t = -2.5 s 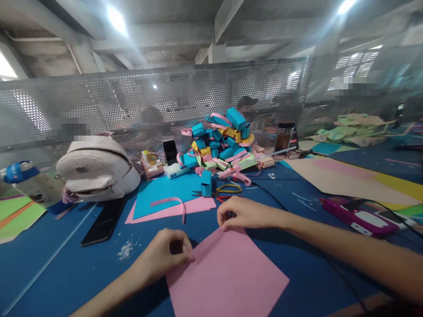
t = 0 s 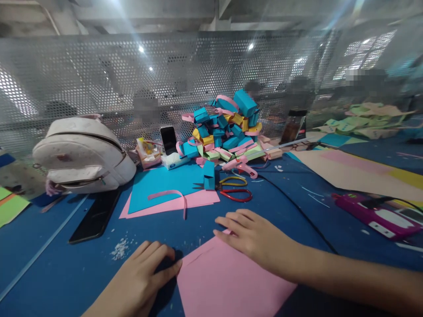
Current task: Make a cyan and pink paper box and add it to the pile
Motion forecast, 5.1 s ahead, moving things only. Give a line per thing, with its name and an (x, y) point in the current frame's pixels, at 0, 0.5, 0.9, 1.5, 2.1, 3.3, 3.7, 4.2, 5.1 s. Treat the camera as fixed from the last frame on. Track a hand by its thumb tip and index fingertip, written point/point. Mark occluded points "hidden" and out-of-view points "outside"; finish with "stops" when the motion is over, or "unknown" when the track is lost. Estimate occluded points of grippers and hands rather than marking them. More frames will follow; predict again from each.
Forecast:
pink paper sheet: (233, 280) (239, 274) (240, 287) (225, 292) (250, 303) (235, 262) (235, 266) (231, 264) (229, 261)
left hand: (164, 271)/(191, 259) (162, 272)/(192, 260) (157, 277)/(183, 268) (208, 229)/(200, 251) (205, 233)/(202, 244) (198, 225)/(196, 230) (198, 229)/(196, 234) (199, 228)/(195, 236) (199, 236)/(192, 245)
right hand: (230, 236)/(216, 232) (266, 223)/(243, 218) (247, 229)/(241, 225) (225, 214)/(221, 209) (210, 234)/(216, 241) (204, 228)/(208, 231) (205, 227)/(209, 229) (209, 234)/(220, 229) (216, 238)/(219, 230)

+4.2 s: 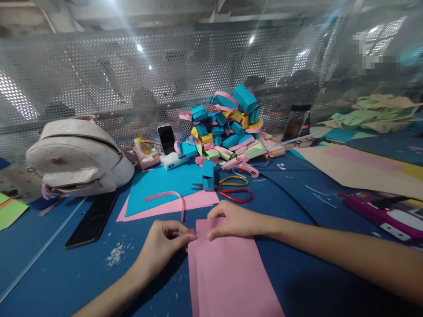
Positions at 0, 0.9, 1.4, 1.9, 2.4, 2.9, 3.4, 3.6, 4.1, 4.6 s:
wide pink paper strip: hidden hidden hidden hidden hidden hidden (191, 232) (189, 254) (193, 232) (189, 250)
left hand: (196, 233)/(192, 242) (196, 242)/(189, 251) (197, 244)/(188, 255) (198, 249)/(188, 259) (199, 247)/(189, 258) (199, 252)/(189, 260) (199, 254)/(187, 263) (199, 252)/(189, 260) (198, 257)/(184, 259) (197, 253)/(193, 258)
right hand: (207, 240)/(218, 235) (213, 244)/(218, 235) (215, 242)/(218, 235) (216, 240)/(219, 234) (218, 238)/(220, 231) (219, 235)/(220, 229) (220, 233)/(220, 227) (219, 231)/(221, 226) (217, 226)/(221, 222) (218, 226)/(219, 222)

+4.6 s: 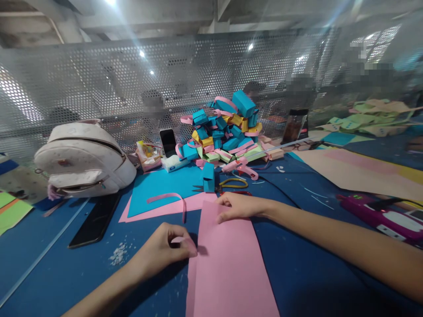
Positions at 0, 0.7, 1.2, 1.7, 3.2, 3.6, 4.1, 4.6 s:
pink paper sheet: (231, 262) (206, 252) (179, 308) (169, 297) (185, 284) (189, 285) (191, 283) (188, 280)
wide pink paper strip: (190, 248) (196, 203) outside (212, 308) (213, 276) (220, 279) stops
left hand: (198, 250)/(194, 256) (173, 214)/(167, 220) (199, 267)/(187, 231) (186, 245)/(175, 260) (191, 235)/(185, 251) (194, 245)/(188, 253) (187, 238)/(185, 247) (189, 240)/(188, 249)
right hand: (218, 225)/(219, 222) (247, 239)/(234, 232) (186, 246)/(193, 252) (192, 251)/(199, 252) (190, 236)/(205, 248) (192, 240)/(208, 248) (193, 240)/(206, 246) (196, 244)/(209, 247)

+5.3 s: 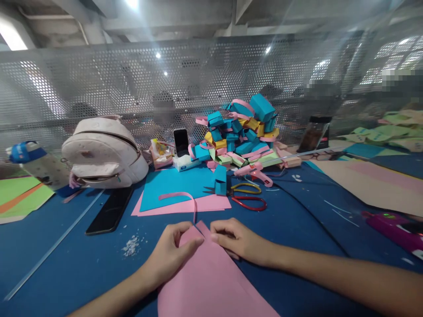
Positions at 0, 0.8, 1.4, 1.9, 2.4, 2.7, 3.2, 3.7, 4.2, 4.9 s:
pink paper sheet: (208, 282) (210, 274) (207, 252) (202, 249) (195, 249) (195, 249) (197, 248) (199, 247) (197, 247) (199, 253)
wide pink paper strip: (241, 277) (241, 264) (244, 249) (235, 252) (223, 243) (223, 243) (229, 247) (231, 248) (231, 247) (216, 191)
left hand: (203, 235)/(201, 244) (197, 228)/(190, 240) (186, 211)/(190, 205) (194, 223)/(193, 214) (190, 219)/(188, 210) (188, 219)/(185, 210) (186, 217)/(181, 209) (186, 217)/(181, 209) (184, 216)/(180, 208) (190, 223)/(188, 215)
right hand: (209, 238)/(222, 245) (210, 241)/(223, 240) (213, 218)/(224, 223) (215, 211)/(226, 217) (214, 216)/(221, 227) (214, 213)/(220, 223) (213, 212)/(221, 220) (213, 213)/(222, 218) (213, 216)/(224, 219) (215, 209)/(220, 218)

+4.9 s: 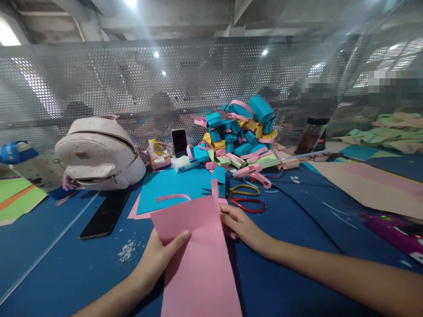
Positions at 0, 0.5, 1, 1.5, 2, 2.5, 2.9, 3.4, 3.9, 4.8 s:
pink paper sheet: (198, 260) outside outside outside outside (228, 308) (224, 290) (166, 173) (170, 172) (163, 177)
wide pink paper strip: (215, 194) (205, 234) (180, 214) (170, 197) (159, 196) (153, 197) (161, 195) stops
narrow curled pink paper strip: (179, 195) (179, 195) (179, 195) (189, 208) (161, 202) (158, 202) stops
left hand: (189, 228)/(187, 218) outside outside outside outside outside (201, 281)/(221, 270) (159, 173)/(158, 171) (162, 161)/(157, 155) (220, 172)/(234, 176)
right hand: (214, 213)/(219, 222) (202, 226)/(209, 232) (176, 206)/(181, 209) (187, 205)/(180, 193) (175, 198)/(178, 201) (162, 194)/(160, 189) (187, 212)/(176, 215) (234, 249)/(227, 257) (239, 248)/(232, 261) (247, 249)/(237, 263)

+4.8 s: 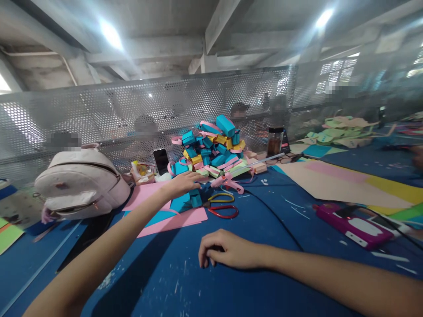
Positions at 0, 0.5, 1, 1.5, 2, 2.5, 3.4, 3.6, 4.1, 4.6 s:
wide pink paper strip: (142, 215) (142, 215) (142, 215) (134, 220) (141, 215) (160, 219) (153, 203) (138, 219) hidden hidden
cyan paper box: (197, 195) (193, 204) (178, 256) (178, 268) (175, 275) (177, 284) (177, 283) (171, 282) (170, 293) (167, 299)
left hand: (193, 187)/(204, 189) (184, 208)/(186, 186) (170, 270)/(171, 232) (156, 266)/(170, 247) (154, 254)/(155, 273) (156, 256)/(158, 276) (156, 256)/(165, 267) (151, 252)/(160, 263) (160, 251)/(166, 264) unknown
right hand: (212, 253)/(202, 267) (206, 245)/(200, 253) (182, 214)/(178, 217) (154, 214)/(152, 214) (159, 213)/(152, 210) (166, 217)/(167, 216) (157, 205)/(160, 209) (155, 222)/(157, 227) (196, 285)/(191, 286) outside/(176, 309)

